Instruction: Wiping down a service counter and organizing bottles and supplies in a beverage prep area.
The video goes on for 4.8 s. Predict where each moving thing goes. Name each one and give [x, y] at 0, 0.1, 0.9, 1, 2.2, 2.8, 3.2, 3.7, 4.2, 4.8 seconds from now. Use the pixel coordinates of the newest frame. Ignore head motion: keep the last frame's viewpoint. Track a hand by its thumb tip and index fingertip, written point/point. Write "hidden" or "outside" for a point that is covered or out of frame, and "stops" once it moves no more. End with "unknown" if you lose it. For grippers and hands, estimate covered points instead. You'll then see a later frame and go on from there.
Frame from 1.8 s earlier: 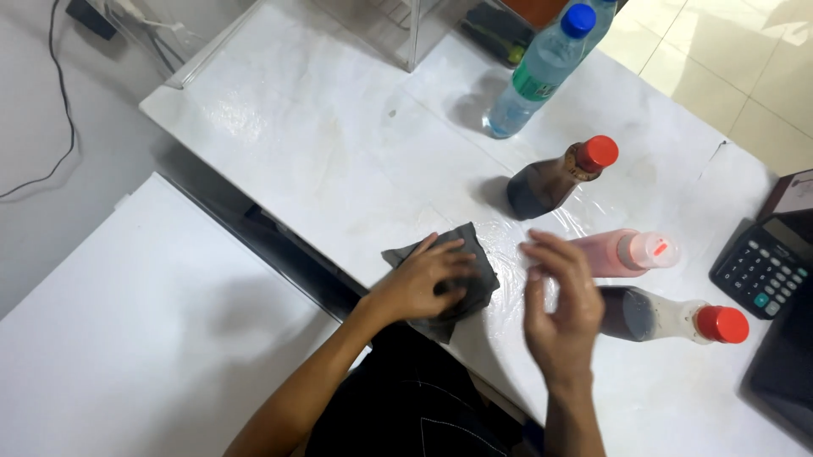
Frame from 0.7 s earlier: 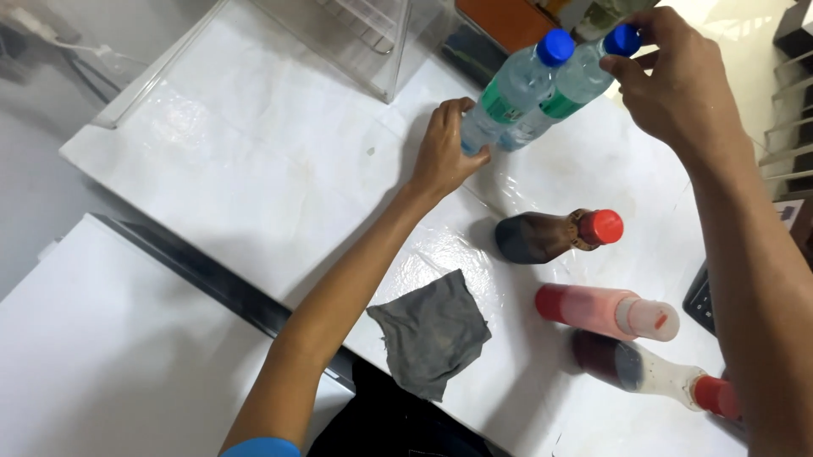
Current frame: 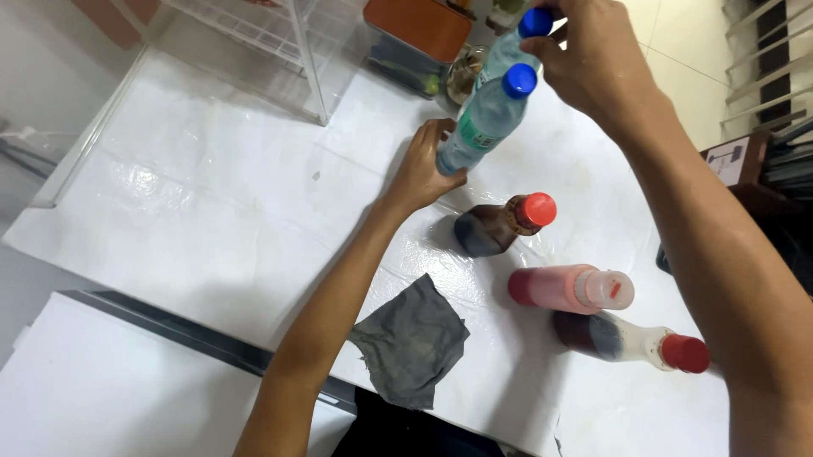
blue-capped water bottle: [484, 122] [480, 121] [459, 123] [458, 122] [463, 128] stops
blue-capped water bottle: [506, 61] [510, 58] [485, 66] [492, 68] stops
red-capped brown syrup bottle: [499, 226] [499, 226] [499, 226] [499, 226] [380, 100] [412, 58] [385, 53] [359, 48] [353, 58] [357, 56]
pink squeeze bottle: [568, 288] [568, 288] [568, 288] [568, 288] [556, 295] [552, 294] [548, 295] [470, 182] [404, 86] [407, 81]
left hand: [464, 170]/[453, 125] [462, 172]/[452, 126] [450, 176]/[432, 125] [450, 179]/[430, 124] [403, 127]/[354, 86] [450, 77]/[381, 59] [418, 80]/[359, 57] [369, 93]/[343, 57] [359, 127]/[347, 100] [367, 108]/[349, 77]
right hand: [529, 44]/[535, 2] [526, 41]/[538, 9] [504, 48]/[530, 25] [514, 54]/[539, 25] [580, 311]/[579, 265] [580, 309]/[575, 266] [574, 311]/[569, 267] [513, 196]/[480, 153] [423, 67]/[401, 41] [429, 63]/[424, 25]

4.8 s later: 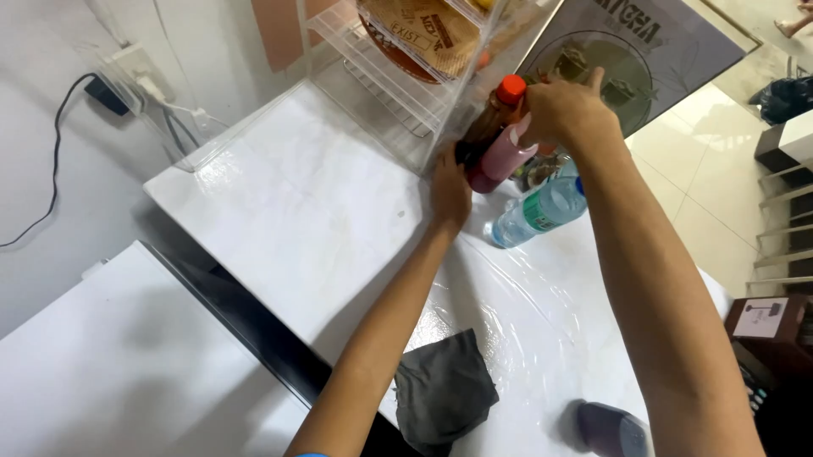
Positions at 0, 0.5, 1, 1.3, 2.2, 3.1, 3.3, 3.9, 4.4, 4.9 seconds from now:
gray cleaning cloth: [443, 388] [443, 388] [443, 388] [443, 388] [443, 388] [443, 388] [443, 388] [466, 388] [500, 397] [419, 348]
red-capped brown syrup bottle: [486, 127] [509, 122] stops
pink squeeze bottle: [503, 156] [535, 154] stops
red-capped clear bottle of dark syrup: [617, 433] [617, 433] [617, 433] [617, 433] [494, 160] [489, 155] [499, 161] stops
left hand: [461, 167]/[456, 140] [478, 206]/[482, 188] [466, 205]/[473, 185] [497, 312]/[504, 285] [504, 200]/[483, 147] [475, 195]/[445, 151] [471, 214]/[441, 167] [492, 401]/[498, 390] [517, 414]/[538, 388] [431, 338]/[440, 304]
right hand: [530, 148]/[533, 120] [559, 144]/[565, 92] outside outside/[639, 435] [551, 452]/[540, 412] [564, 449]/[553, 416] [554, 441]/[539, 411] [532, 443]/[515, 417] outside/[541, 431] [561, 422]/[546, 412]

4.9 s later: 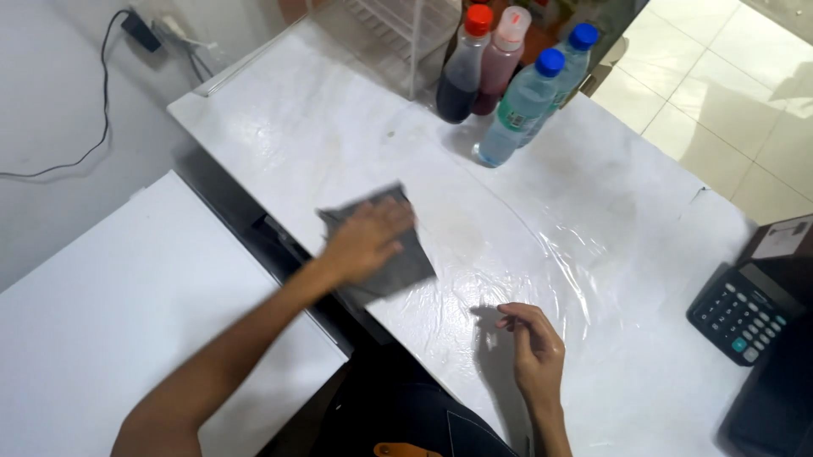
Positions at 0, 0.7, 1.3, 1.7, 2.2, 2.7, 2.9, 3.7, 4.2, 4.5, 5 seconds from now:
gray cleaning cloth: [377, 244] [293, 183] [293, 183] [293, 183] [337, 158] [290, 55] [269, 68] [394, 228] [543, 318] [572, 335] [678, 422]
clear acrylic display case door: [229, 32] outside [299, 4] [362, 6] [362, 6] [362, 6] [362, 6] [362, 6] hidden hidden hidden
left hand: [400, 246]/[411, 217] [179, 55]/[130, 37] [305, 91]/[306, 75] [351, 145]/[352, 137] [392, 177]/[397, 151] [333, 49]/[320, 25] [310, 62]/[290, 41] [431, 253]/[426, 214] [545, 367]/[574, 334] [556, 374]/[583, 343] [646, 436]/[671, 399]
right hand: [516, 321]/[501, 310] [459, 309]/[439, 299] [444, 291]/[423, 279] [445, 290]/[426, 277] [450, 281]/[433, 274] [462, 277]/[448, 272] [455, 271]/[441, 267] [456, 298]/[442, 288] [602, 456]/[597, 433] outside/[608, 453] outside

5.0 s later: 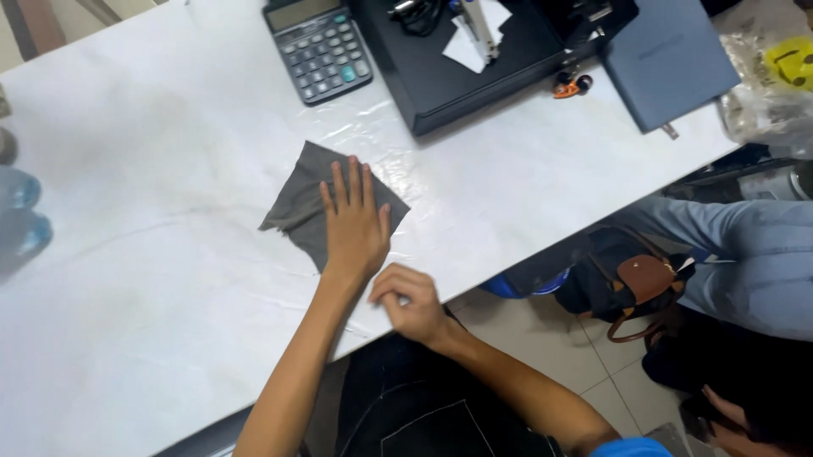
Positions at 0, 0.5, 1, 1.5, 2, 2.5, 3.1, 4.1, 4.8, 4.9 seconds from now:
gray cleaning cloth: [332, 209] [532, 189] [418, 212] [148, 354] [75, 423] [342, 336] outside outside outside outside
left hand: [387, 207]/[363, 166] [581, 216]/[581, 169] [446, 223]/[429, 184] [186, 331]/[149, 307] [119, 365]/[58, 376] [360, 347]/[372, 329] outside outside outside outside
right hand: [388, 285]/[376, 293] [523, 245]/[506, 246] [557, 239]/[542, 237] [529, 235]/[513, 228] [417, 267]/[399, 261] [444, 354]/[428, 338] outside outside outside outside

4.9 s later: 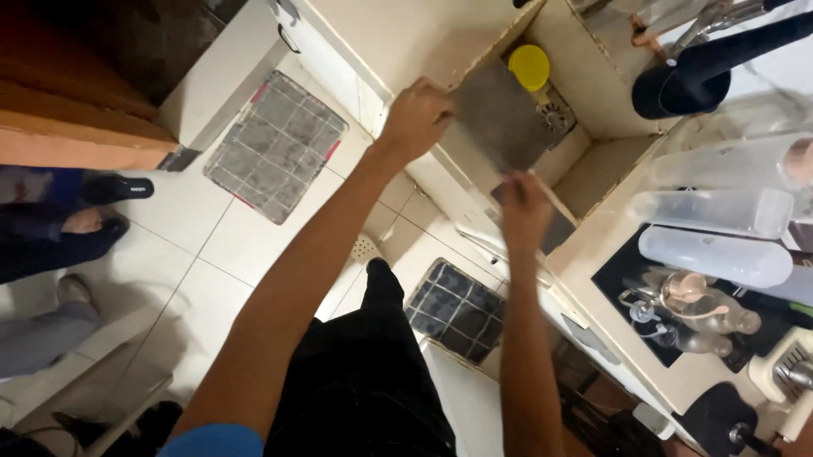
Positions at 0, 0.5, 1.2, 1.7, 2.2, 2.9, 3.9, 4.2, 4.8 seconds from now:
gray cleaning cloth: [498, 121] [483, 141] [467, 150] [467, 150] [467, 150] [468, 148] [494, 152] hidden hidden
left hand: [447, 118]/[452, 118] [455, 114]/[463, 106] [436, 148]/[419, 122] [284, 370]/[282, 369] [416, 158]/[396, 140] [429, 146]/[412, 129] [401, 246]/[402, 211] [310, 393]/[315, 379] outside
right hand: [507, 181]/[509, 178] [508, 180]/[511, 174] [483, 196]/[489, 181] [349, 274]/[343, 263] [463, 199]/[482, 169] [491, 189]/[492, 184] [446, 199]/[460, 179] [353, 330]/[349, 313] [159, 452]/[153, 443]

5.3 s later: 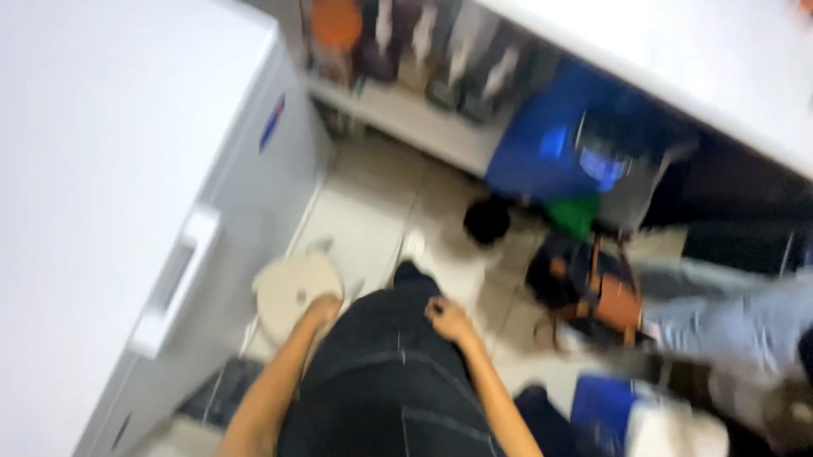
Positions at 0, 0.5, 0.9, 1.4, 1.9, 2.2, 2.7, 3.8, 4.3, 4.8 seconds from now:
pump bottle of dark syrup: [451, 79] [451, 79] [451, 79] [451, 79] [451, 79] [446, 83] [451, 86] [450, 98] stops
pump bottle of dark syrup: [485, 91] [485, 91] [485, 89] [486, 85] [474, 99] [460, 89] [460, 89] [460, 89] [460, 89] hidden
left hand: [356, 305]/[351, 305] [364, 214]/[363, 217] [365, 114]/[358, 98] [397, 23]/[388, 5] [380, 43]/[365, 15] [417, 63]/[407, 35] [416, 69]/[410, 31] [399, 62]/[398, 41] outside unknown
right hand: [433, 302]/[433, 301] [419, 251]/[431, 247] [424, 197]/[445, 198] [485, 75]/[505, 72] [488, 86]/[510, 82] [445, 77]/[466, 67] [438, 74]/[459, 63] unknown

